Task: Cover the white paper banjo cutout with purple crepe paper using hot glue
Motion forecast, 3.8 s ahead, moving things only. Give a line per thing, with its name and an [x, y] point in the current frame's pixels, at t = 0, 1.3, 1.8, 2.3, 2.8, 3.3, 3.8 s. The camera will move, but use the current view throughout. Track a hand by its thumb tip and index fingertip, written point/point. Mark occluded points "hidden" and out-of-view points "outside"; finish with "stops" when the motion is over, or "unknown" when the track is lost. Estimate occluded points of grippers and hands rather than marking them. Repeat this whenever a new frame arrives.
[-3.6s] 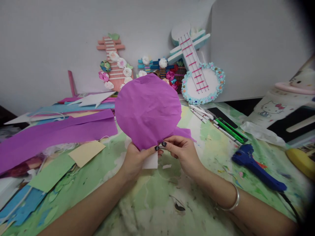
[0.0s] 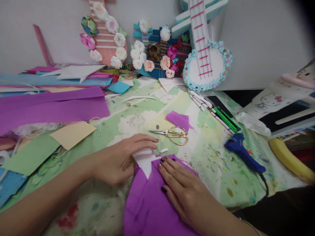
white paper banjo cutout wrapped in purple crepe paper: [158, 199] [167, 198] [174, 188] [172, 202] stops
blue hot glue gun: [243, 151] [249, 144] [242, 155] [231, 171] [208, 202] [209, 204] [215, 209]
left hand: [142, 162]/[161, 152] [163, 166]/[153, 158] [171, 160]/[156, 150] [154, 159]/[153, 169] [157, 161]/[157, 171] [152, 162]/[152, 170] [150, 173]/[158, 169]
right hand: [165, 186]/[157, 168] [246, 153]/[255, 151] unknown

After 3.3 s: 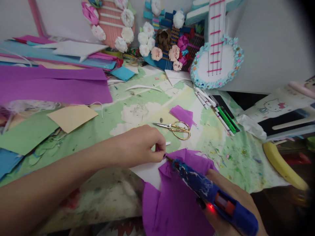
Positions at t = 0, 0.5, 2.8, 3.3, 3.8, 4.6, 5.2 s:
blue hot glue gun: [213, 195] [217, 199] [237, 205] [236, 205] [238, 193] [205, 172] [197, 174]
left hand: [159, 153]/[158, 160] [156, 163]/[163, 160] [167, 162]/[168, 170] [169, 162]/[170, 172] [176, 161]/[170, 152] [165, 151]/[168, 151] [164, 150]/[171, 146]
right hand: [206, 203]/[195, 178] [209, 211]/[202, 180] [217, 212]/[224, 186] [203, 191]/[201, 176] [217, 195]/[209, 188] [196, 180]/[200, 188] [191, 181]/[196, 189]

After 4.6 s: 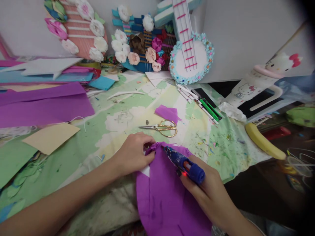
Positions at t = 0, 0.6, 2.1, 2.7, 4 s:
white paper banjo cutout wrapped in purple crepe paper: [170, 187] [169, 188] [170, 187] [168, 186] [177, 174]
blue hot glue gun: [184, 164] [178, 167] [184, 164] [181, 169] [177, 183]
left hand: [151, 152]/[155, 151] [150, 151]/[157, 146] [149, 148]/[157, 146] [150, 148]/[157, 143] [173, 188]/[180, 200]
right hand: [182, 173]/[186, 179] [177, 175]/[183, 181] [182, 173]/[188, 179] [180, 176]/[186, 184] [187, 190]/[177, 172]

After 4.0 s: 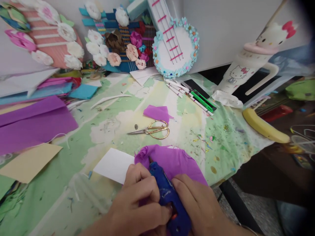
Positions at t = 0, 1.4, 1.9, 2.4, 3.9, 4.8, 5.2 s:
white paper banjo cutout wrapped in purple crepe paper: [170, 180] [170, 180] [170, 180] [170, 180] [168, 194] stops
blue hot glue gun: [168, 197] [168, 200] [167, 208] [173, 208] [184, 141] stops
left hand: [163, 204]/[170, 220] [158, 200]/[146, 222] unknown
right hand: [180, 203]/[168, 183] [180, 215]/[174, 187] [181, 220]/[170, 193] [182, 227]/[174, 197] [170, 156]/[180, 147] [168, 157]/[182, 150] [168, 156]/[182, 150]

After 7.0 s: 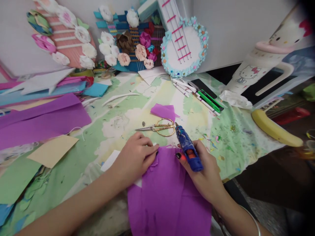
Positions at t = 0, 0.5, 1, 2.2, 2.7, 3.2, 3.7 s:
white paper banjo cutout wrapped in purple crepe paper: [168, 191] [170, 193] [166, 193] [132, 85] [117, 94] [118, 94] [123, 92]
blue hot glue gun: [188, 147] [185, 147] [187, 147] [260, 105] [179, 111] [167, 121] [170, 122]
left hand: [157, 150]/[161, 152] [159, 183]/[157, 166] [119, 158]/[135, 154] [121, 134]/[127, 131] [126, 123]/[127, 120] [137, 139]/[133, 124] [139, 143]/[140, 129]
right hand: [182, 157]/[186, 154] [181, 159]/[185, 154] [179, 156]/[184, 152] [233, 110]/[226, 110] [155, 120]/[163, 109] [145, 128]/[153, 118] [148, 128]/[157, 120]

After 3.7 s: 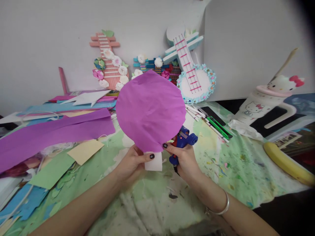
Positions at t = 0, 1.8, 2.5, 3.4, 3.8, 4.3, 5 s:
white paper banjo cutout wrapped in purple crepe paper: [151, 115] [173, 164] [167, 180] [166, 178] stops
blue hot glue gun: [182, 141] [222, 130] [164, 145] [166, 162] [165, 165] [165, 165] [161, 162]
left hand: [157, 154]/[158, 143] [139, 155]/[148, 149] [137, 167]/[142, 152] [142, 155]/[141, 158] [140, 156]/[140, 160] stops
right hand: [165, 144]/[172, 138] [200, 128]/[204, 129] [157, 157]/[157, 149] [164, 169]/[169, 169] [161, 172]/[170, 170] [163, 173]/[163, 166] [166, 170]/[162, 165]

